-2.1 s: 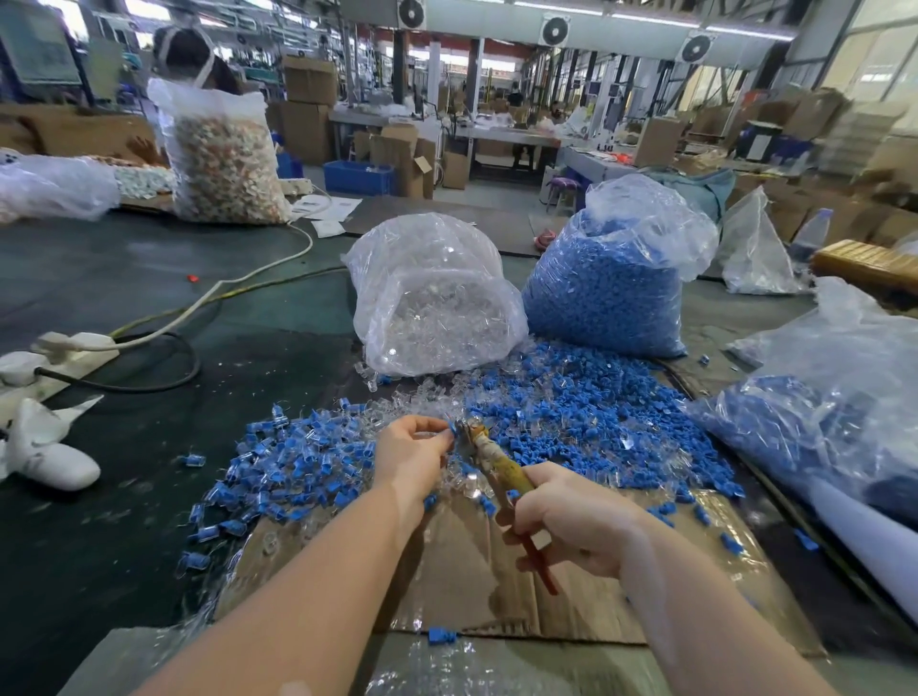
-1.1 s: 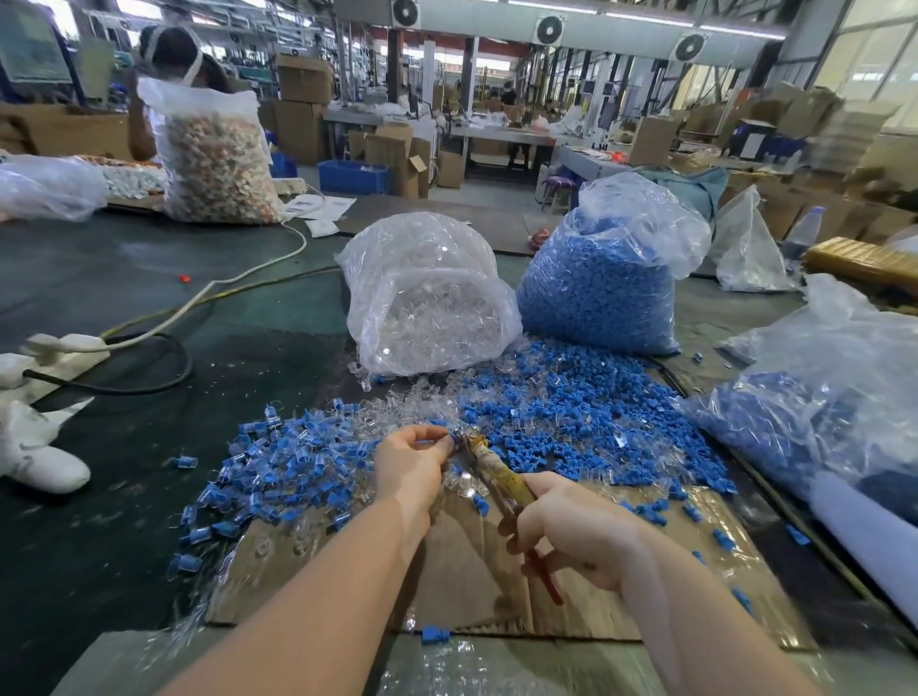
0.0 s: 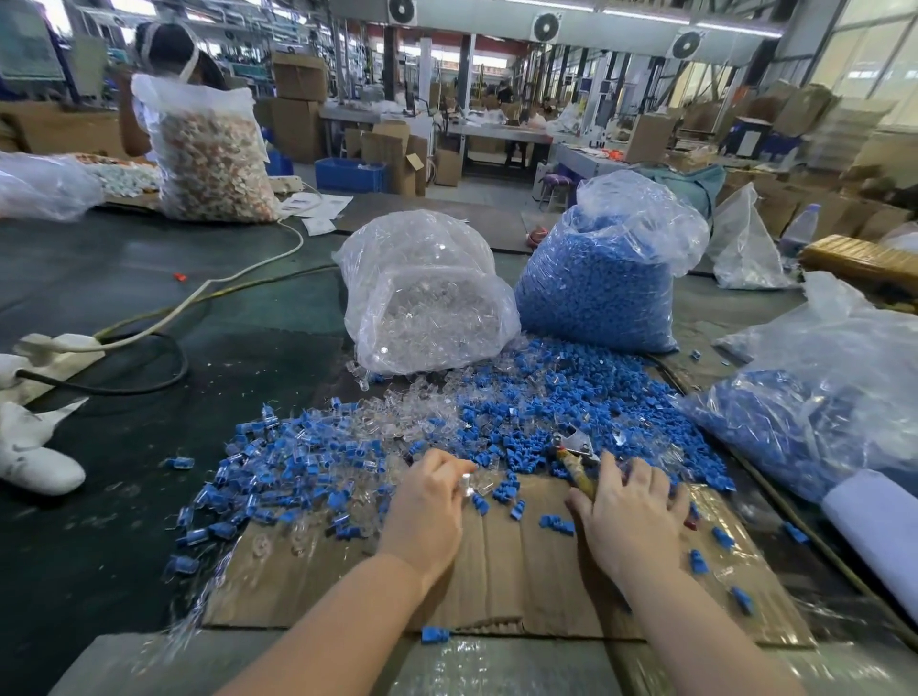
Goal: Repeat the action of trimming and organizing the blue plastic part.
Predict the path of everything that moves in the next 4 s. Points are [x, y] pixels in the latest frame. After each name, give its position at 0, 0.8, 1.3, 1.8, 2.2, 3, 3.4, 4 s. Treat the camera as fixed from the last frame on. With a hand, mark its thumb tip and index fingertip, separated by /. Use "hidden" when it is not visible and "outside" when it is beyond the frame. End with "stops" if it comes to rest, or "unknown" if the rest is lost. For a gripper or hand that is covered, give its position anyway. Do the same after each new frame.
pliers with one red and one yellow taped handle: [588, 476] [601, 491] stops
left hand: [464, 477]/[477, 450] [471, 494]/[480, 471] [477, 499]/[478, 474] [463, 495]/[475, 492] [472, 498]/[478, 487] [485, 510]/[488, 505] [485, 504]/[490, 504] [525, 600]/[509, 572]
right hand: [571, 479]/[607, 441] [483, 491]/[487, 494] [502, 502]/[494, 495] [495, 493]/[499, 505] [505, 491]/[507, 502] [509, 490]/[510, 500] [507, 485]/[508, 495] [515, 486]/[516, 496]

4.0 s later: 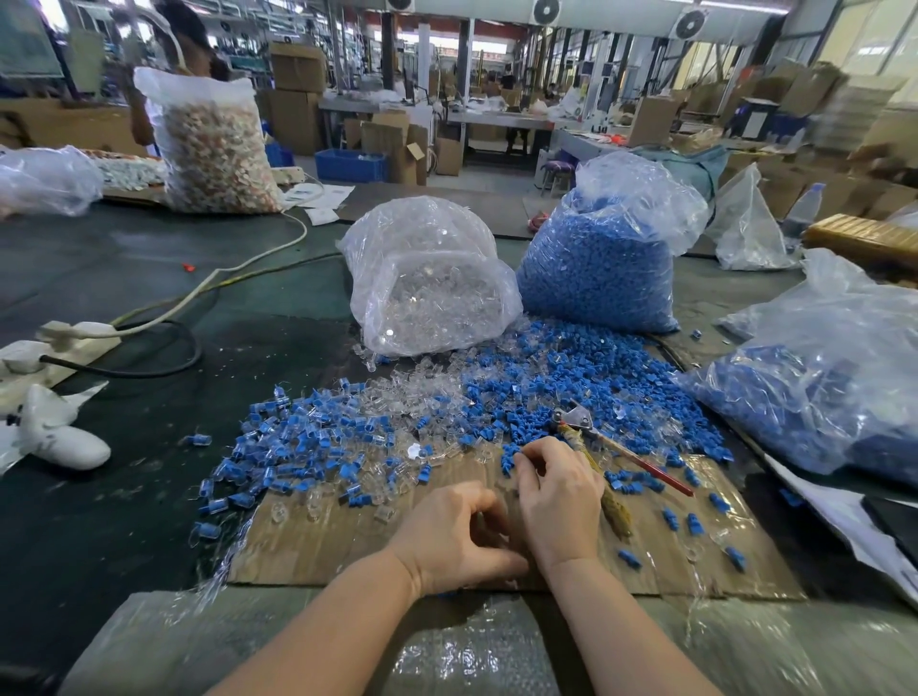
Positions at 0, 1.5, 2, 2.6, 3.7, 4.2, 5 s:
pliers with one red and one yellow taped handle: [601, 462] [601, 462] [601, 462] [601, 462] [601, 462] [592, 458] [559, 434]
small blue and clear plastic part: hidden hidden [491, 472] [486, 476] [486, 474] [482, 465] [473, 419]
left hand: [528, 557]/[512, 532] [483, 472]/[482, 446] [475, 463]/[486, 453] [479, 475]/[492, 461] [482, 470]/[491, 455] [476, 459]/[485, 446] [469, 421]/[474, 408]
right hand: [518, 455]/[519, 464] [505, 470]/[509, 480] [497, 479]/[503, 488] [489, 488]/[498, 496] [495, 477]/[497, 460] [577, 453]/[628, 426] [545, 425]/[552, 452]

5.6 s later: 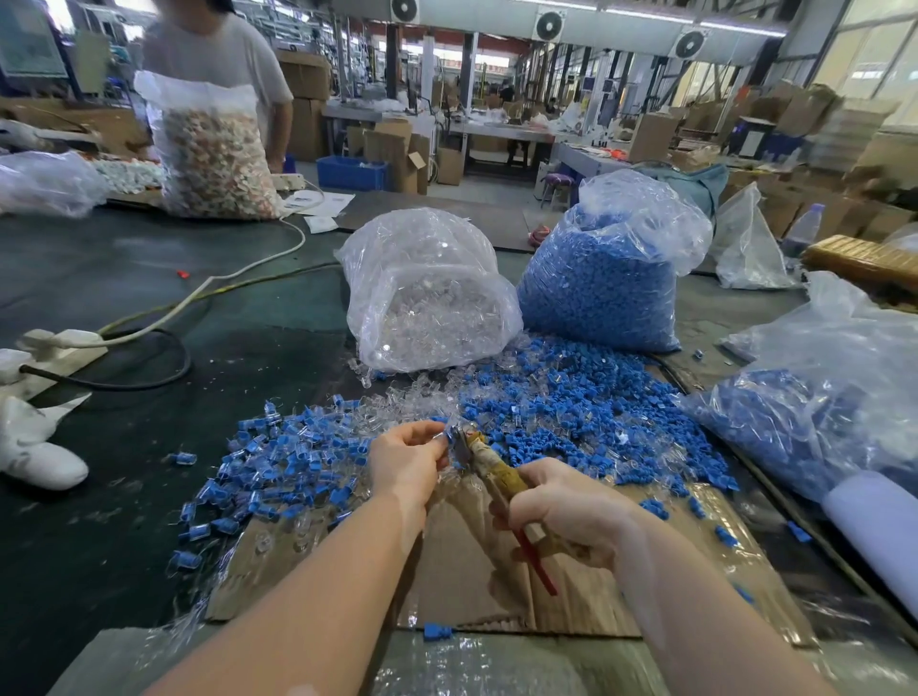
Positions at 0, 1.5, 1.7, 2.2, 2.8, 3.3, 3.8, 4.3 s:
pliers with one red and one yellow taped handle: [508, 487] [514, 486] [515, 486] [515, 487] [514, 488] [562, 479] [592, 487] [603, 490]
left hand: [441, 437]/[446, 422] [442, 438]/[445, 423] [441, 437]/[442, 421] [444, 433]/[444, 419] [445, 433]/[447, 419] [390, 426]/[400, 414] [450, 459]/[455, 443] [475, 481]/[487, 443]
right hand: [506, 530]/[495, 512] [509, 529]/[500, 506] [509, 531]/[499, 502] [511, 532]/[493, 498] [513, 521]/[503, 502] [552, 492]/[563, 455] [598, 475]/[612, 442] [528, 479]/[511, 446]

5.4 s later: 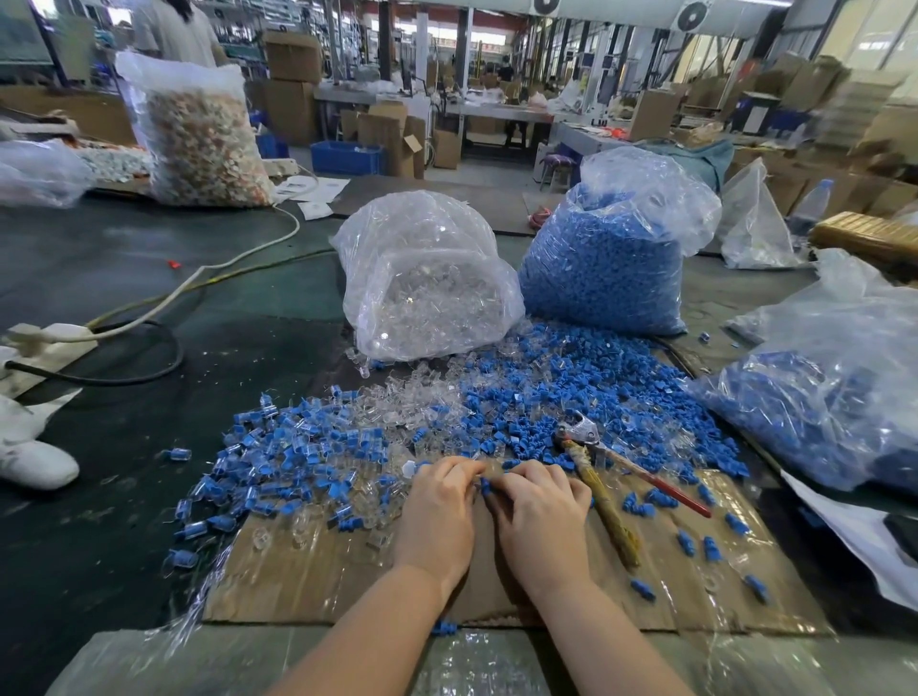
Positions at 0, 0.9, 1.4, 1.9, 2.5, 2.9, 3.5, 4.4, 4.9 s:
pliers with one red and one yellow taped handle: [610, 481] [610, 481] [610, 481] [610, 481] [610, 481] [610, 481] [610, 481] [596, 474] [570, 445]
small blue and clear plastic part: hidden [495, 483] [494, 480] [493, 477] [485, 485] [488, 490] [487, 488] [488, 473] [471, 433]
left hand: [473, 474]/[485, 443] [482, 479]/[489, 460] [484, 478]/[487, 457] [477, 473]/[483, 468] [476, 479]/[487, 475] [481, 487]/[495, 482] [479, 480]/[494, 476] [480, 470]/[489, 464] [467, 434]/[470, 424]
right hand: [496, 489]/[494, 492] [503, 491]/[507, 496] [505, 484]/[507, 489] [502, 484]/[506, 494] [490, 495]/[498, 505] [487, 498]/[501, 511] [486, 498]/[490, 487] [585, 479]/[637, 443] [557, 449]/[562, 466]

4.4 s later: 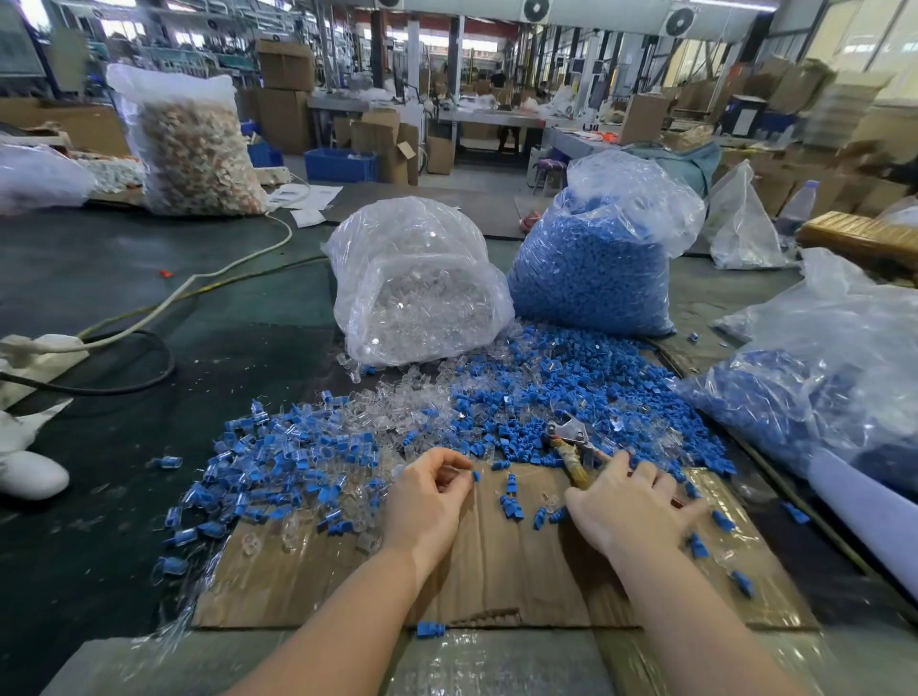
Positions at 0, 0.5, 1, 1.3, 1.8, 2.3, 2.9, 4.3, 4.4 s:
pliers with one red and one yellow taped handle: [584, 474] [556, 445] [506, 474] [504, 473] [508, 484] [511, 488] [523, 480] [589, 471] [587, 465]
small blue and clear plastic part: [476, 475] [459, 436] [441, 423] [442, 422] [445, 430] [447, 429] [459, 422] hidden hidden
left hand: [468, 471]/[477, 465] [455, 437]/[458, 427] [430, 423]/[435, 415] [430, 423]/[435, 415] [432, 431]/[439, 422] [433, 431]/[440, 423] [455, 433]/[460, 407] [451, 461]/[460, 439] [464, 466]/[474, 440]
right hand: [574, 479]/[625, 443] [544, 450]/[549, 466] [515, 520]/[495, 498] [513, 519]/[494, 499] [516, 530]/[498, 511] [514, 537]/[499, 516] [528, 538]/[498, 497] [569, 478]/[611, 437] [567, 472]/[590, 429]

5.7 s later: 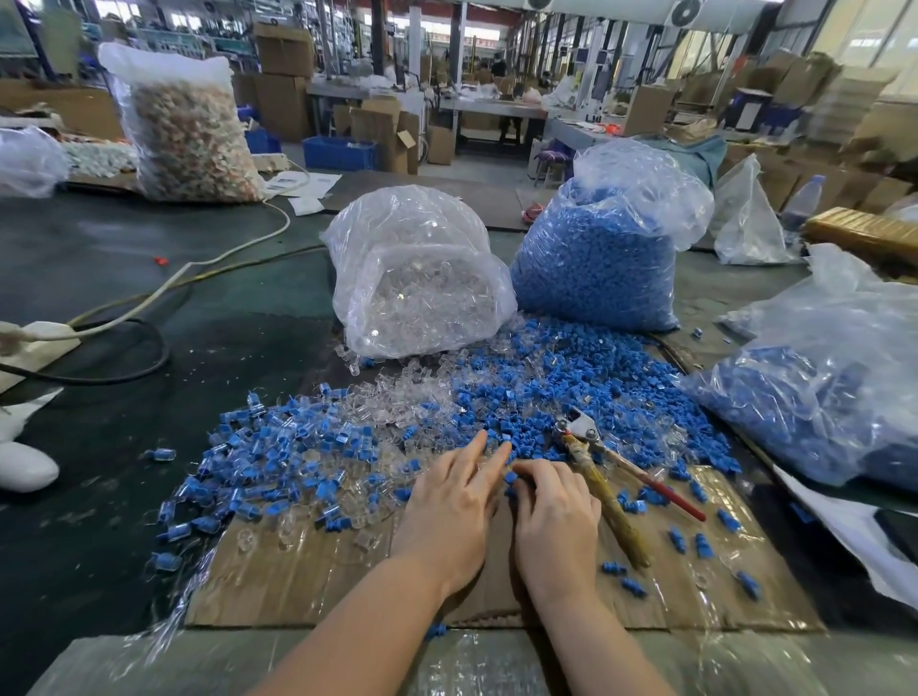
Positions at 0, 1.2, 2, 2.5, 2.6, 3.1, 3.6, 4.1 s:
small blue and clear plastic part: hidden [501, 480] [484, 486] stops
left hand: [494, 482]/[503, 430] [491, 490]/[496, 476] [465, 479]/[476, 460] [473, 491]/[483, 466] [474, 493]/[485, 471] [469, 483]/[481, 471] [473, 488]/[481, 473] [476, 491]/[480, 476]
right hand: [520, 479]/[515, 470] [507, 486]/[503, 480] [490, 495]/[496, 501] [483, 506]/[500, 517] [483, 507]/[499, 518] [480, 504]/[478, 477] [482, 505]/[481, 487] [479, 504]/[483, 488]

